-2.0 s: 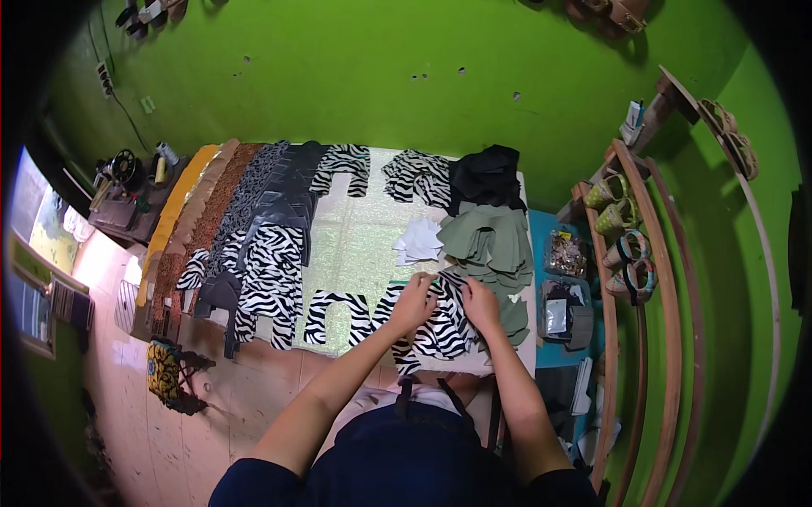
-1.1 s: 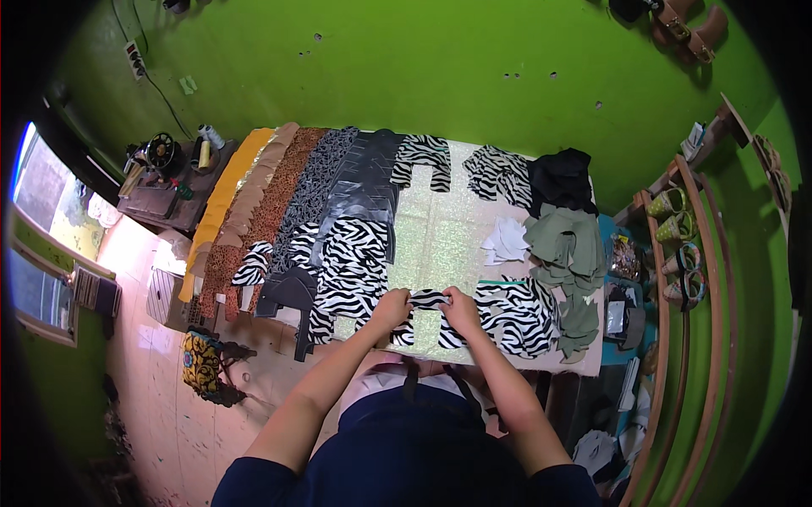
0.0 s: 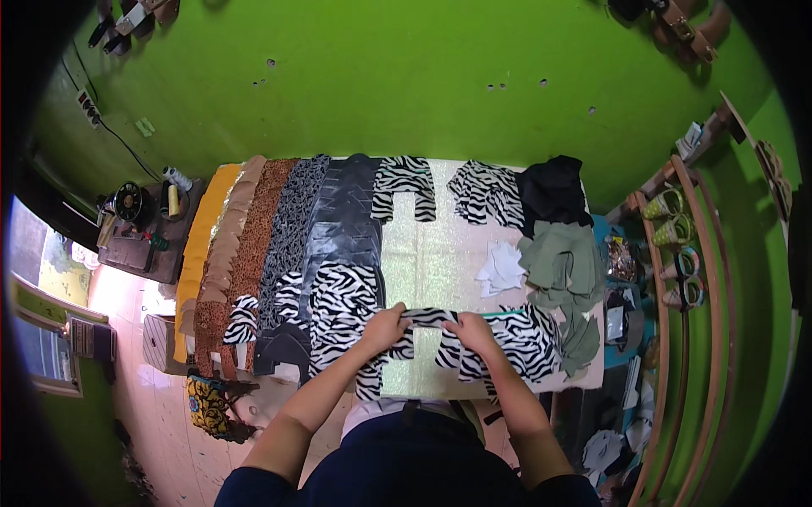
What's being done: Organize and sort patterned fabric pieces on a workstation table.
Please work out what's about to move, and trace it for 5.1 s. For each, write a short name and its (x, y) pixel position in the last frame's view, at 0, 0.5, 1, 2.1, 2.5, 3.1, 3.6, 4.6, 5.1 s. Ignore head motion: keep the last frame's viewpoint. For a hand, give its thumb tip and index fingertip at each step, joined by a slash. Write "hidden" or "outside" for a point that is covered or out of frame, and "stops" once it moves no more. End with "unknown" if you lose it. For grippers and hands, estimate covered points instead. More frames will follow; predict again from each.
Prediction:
zebra-print U-shaped fabric piece: (429, 319) (404, 203) (401, 198) hidden hidden hidden hidden hidden hidden
zebra-print U-shaped fabric piece: (429, 317) (404, 202) stops
zebra-print U-shaped fabric piece: hidden hidden hidden (496, 346) (492, 347) (416, 334) (422, 338) stops
left hand: (410, 322)/(402, 315) (381, 210)/(375, 202) (381, 210)/(379, 205) (483, 358)/(479, 345) (475, 347)/(464, 337) (400, 337)/(389, 326) (489, 343)/(486, 335) (526, 326)/(520, 315) (514, 335)/(508, 321)
right hand: (443, 325)/(462, 331) (422, 214)/(431, 220) (420, 208)/(421, 206) (507, 352)/(507, 339) (500, 351)/(502, 337) (436, 333)/(434, 324) (537, 328)/(543, 303) (528, 334)/(527, 318) (524, 335)/(528, 322)

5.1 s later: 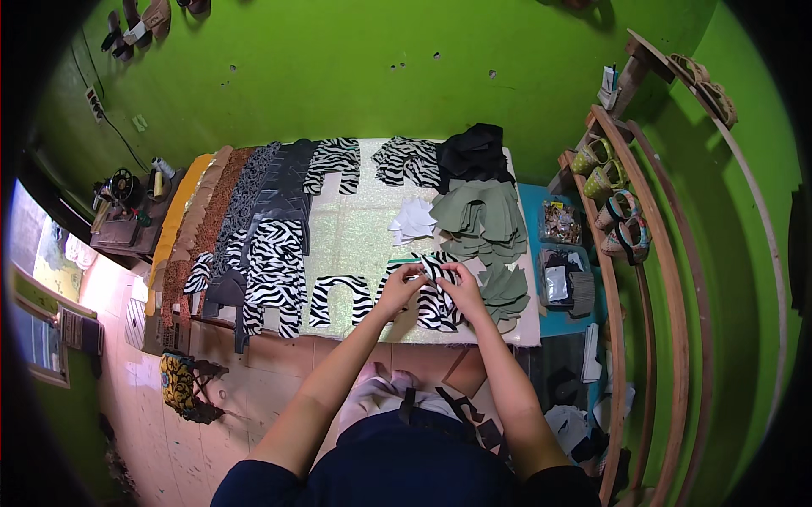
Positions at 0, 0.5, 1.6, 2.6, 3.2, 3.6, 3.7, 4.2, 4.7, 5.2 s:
zebra-print U-shaped fabric piece: (340, 283) (340, 283) (344, 290) (347, 292) (332, 181) (332, 181) (333, 179) hidden hidden hidden
zebra-print U-shaped fabric piece: (434, 271) (407, 280) (347, 289) (348, 292) (332, 181) stops
zebra-print U-shaped fabric piece: hidden hidden hidden hidden hidden hidden hidden (416, 282) (408, 282) (367, 284)
left hand: (426, 278)/(422, 268) (389, 288)/(391, 273) (335, 296)/(330, 291) (332, 293)/(335, 287) (319, 187)/(317, 177) (320, 190)/(321, 181) (322, 196)/(323, 187) (356, 268)/(358, 260) (400, 298)/(397, 276) (360, 293)/(358, 276)
right hand: (437, 280)/(441, 268) (420, 281)/(423, 278) (365, 297)/(374, 296) (366, 298)/(371, 290) (350, 190)/(355, 179) (351, 190)/(350, 187) (352, 196)/(349, 191) (360, 273)/(360, 264) (421, 292)/(419, 280) (377, 290)/(373, 275)

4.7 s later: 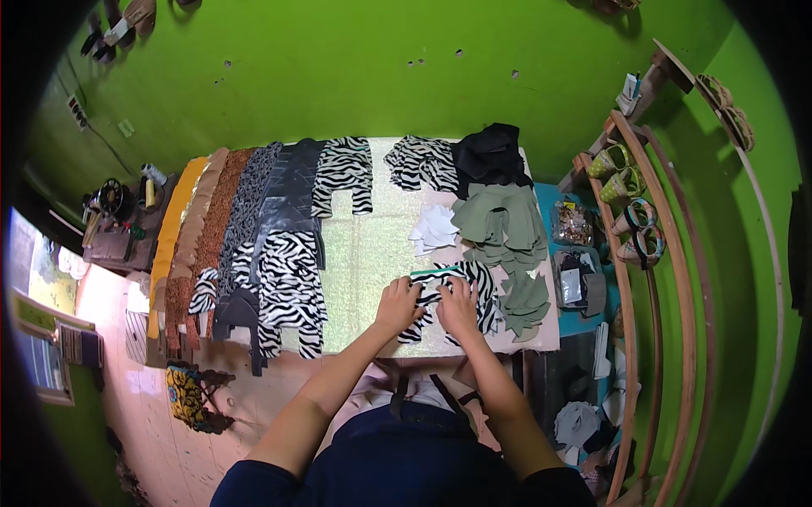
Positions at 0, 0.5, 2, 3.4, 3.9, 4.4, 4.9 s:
zebra-print U-shaped fabric piece: (430, 293) (390, 298) (362, 294) (367, 297) (370, 297) (366, 298) (373, 298)
zebra-print U-shaped fabric piece: hidden (461, 292) (475, 284) (365, 294) (369, 294) (365, 295) (372, 295)
left hand: (422, 309)/(419, 286) (382, 308)/(379, 290) (465, 292)/(461, 278) (353, 304)/(345, 304) (355, 303)/(344, 300) (354, 305)/(346, 290) (355, 304)/(348, 292)
right hand: (443, 301)/(441, 289) (400, 304)/(395, 289) (477, 288)/(487, 269) (384, 295)/(391, 293) (390, 299)/(399, 286) (379, 301)/(390, 279) (390, 298)/(397, 287)

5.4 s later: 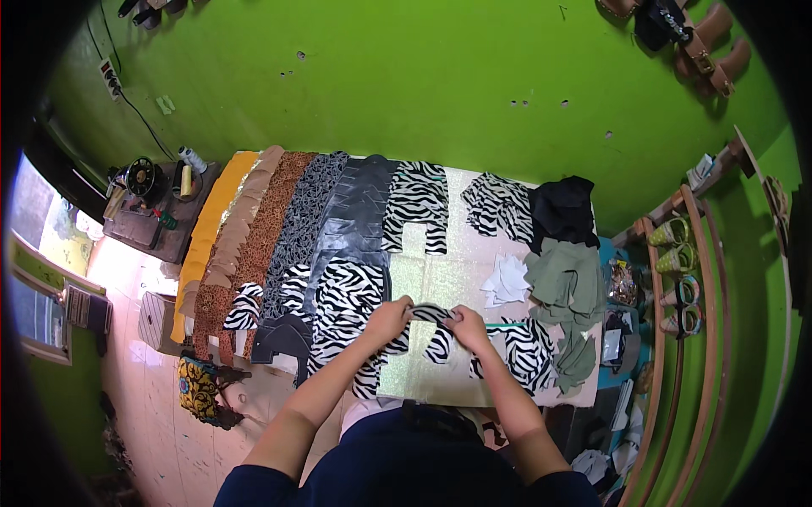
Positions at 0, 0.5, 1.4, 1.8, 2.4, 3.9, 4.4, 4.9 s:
zebra-print U-shaped fabric piece: (430, 314) (414, 226) hidden hidden hidden hidden hidden hidden
zebra-print U-shaped fabric piece: (430, 313) (414, 223) stops
zebra-print fabric piece with green edge: (505, 331) (505, 331) (505, 331) (492, 333) (460, 342) (454, 346) (458, 337) (454, 339)
zebra-print U-shaped fabric piece: hidden hidden (534, 355) (534, 355) (534, 355) (506, 360) (460, 348) (456, 343)
left hand: (412, 313)/(408, 306) (394, 232)/(384, 203) (421, 309)/(420, 305) (453, 339)/(454, 333) (450, 349)/(451, 329) (487, 349)/(484, 342) (445, 349)/(437, 344) (442, 345)/(433, 340)
right hand: (444, 320)/(452, 314) (436, 235)/(441, 225) (434, 320)/(430, 303) (501, 333)/(502, 317) (463, 343)/(462, 332) (513, 357)/(515, 336) (466, 341)/(471, 337) (464, 338)/(469, 333)

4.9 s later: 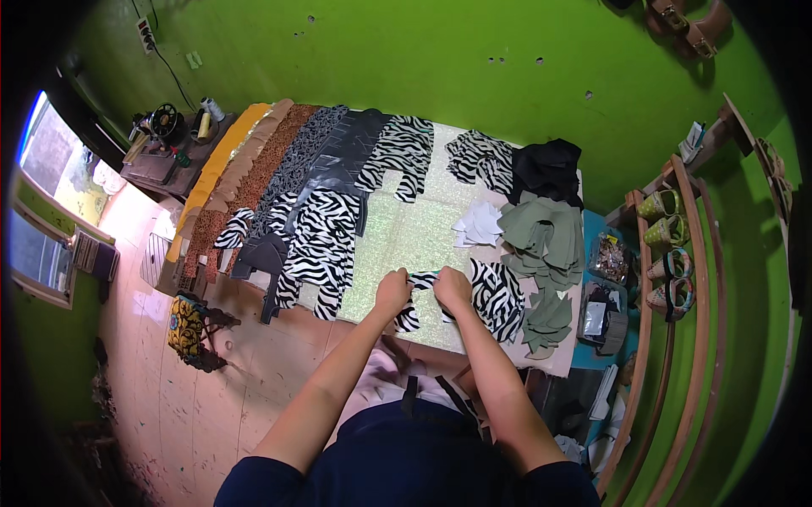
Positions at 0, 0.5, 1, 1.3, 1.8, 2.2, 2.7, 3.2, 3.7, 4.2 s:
zebra-print fabric piece with green edge: (422, 278) (425, 277) (425, 279) (422, 279) (415, 271) (396, 179) (393, 171) stops
zebra-print U-shaped fabric piece: (422, 281) (423, 281) (425, 283) (422, 282) (415, 273) (395, 181) (392, 173) stops
left hand: (412, 286)/(403, 280) (410, 288)/(401, 280) (404, 289)/(399, 273) (403, 290)/(398, 277) (400, 277)/(399, 271) (380, 185)/(375, 177) (389, 194)/(389, 175) (392, 218)/(391, 197) (460, 305)/(463, 289) (460, 333)/(464, 321)
right hand: (434, 281)/(441, 278) (435, 295)/(426, 288) (451, 288)/(449, 286) (436, 285)/(440, 262) (428, 274)/(429, 269) (410, 194)/(416, 186) (395, 202)/(404, 184) (392, 223)/(392, 200) (467, 309)/(472, 290) (476, 336)/(480, 324)

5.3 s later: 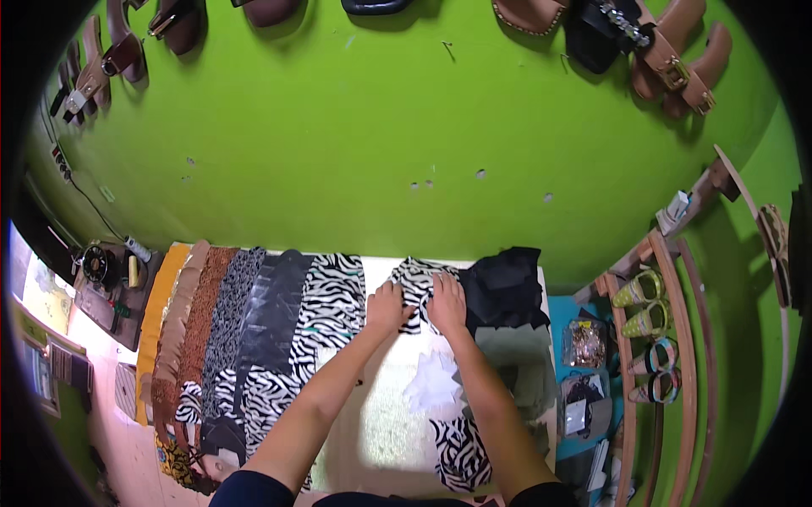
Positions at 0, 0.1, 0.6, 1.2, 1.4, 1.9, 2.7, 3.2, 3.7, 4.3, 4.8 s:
bunch of zebra-print fabric pieces: (419, 289) (419, 289) (427, 282) (431, 287) (424, 310) (403, 390) (399, 406) (399, 407) (395, 419) (403, 412) (403, 412)
zebra-print U-shaped fabric piece: hidden hidden hidden hidden hidden hidden hidden hidden (393, 421) (401, 448) (386, 450)
left hand: (411, 309)/(394, 288) (419, 301)/(404, 275) (425, 292)/(409, 252) (424, 288)/(411, 252) (415, 316)/(399, 281) (406, 398)/(383, 375) (396, 418)/(373, 391) (394, 414)/(377, 393) (387, 426)/(380, 407) (394, 455)/(392, 438) (435, 473)/(432, 456)
right hand: (433, 298)/(438, 276) (429, 291)/(435, 261) (435, 284)/(433, 257) (447, 280)/(438, 262) (436, 314)/(428, 291) (411, 396)/(405, 377) (413, 417)/(411, 404) (415, 412)/(409, 397) (405, 427)/(398, 413) (414, 453)/(414, 441) (447, 460)/(450, 451)

